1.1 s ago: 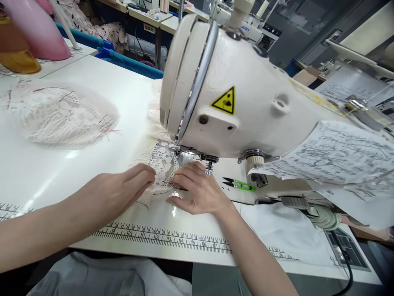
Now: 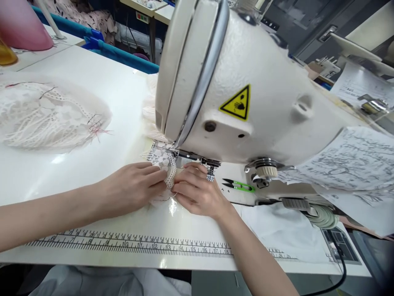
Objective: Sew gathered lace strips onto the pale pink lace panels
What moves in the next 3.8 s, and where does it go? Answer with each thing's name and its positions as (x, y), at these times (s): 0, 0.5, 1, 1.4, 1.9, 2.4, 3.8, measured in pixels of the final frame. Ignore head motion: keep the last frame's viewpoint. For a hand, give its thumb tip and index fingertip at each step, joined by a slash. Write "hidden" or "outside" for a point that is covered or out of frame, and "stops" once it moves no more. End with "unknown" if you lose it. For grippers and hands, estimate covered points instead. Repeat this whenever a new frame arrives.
pale pink lace panel: (160, 174) (159, 172) (159, 170) (160, 167) (158, 163) (159, 160) (160, 155)
left hand: (158, 181)/(161, 189) (155, 186)/(168, 183) (157, 191)/(170, 178) (162, 189)/(174, 176) (155, 181)/(166, 172) (150, 175)/(165, 167) (161, 177)/(175, 164)
right hand: (174, 188)/(170, 190) (173, 183)/(167, 189) (174, 181)/(168, 186) (177, 180)/(171, 182) (169, 177)/(160, 183) (172, 173)/(164, 179) (181, 167)/(173, 166)

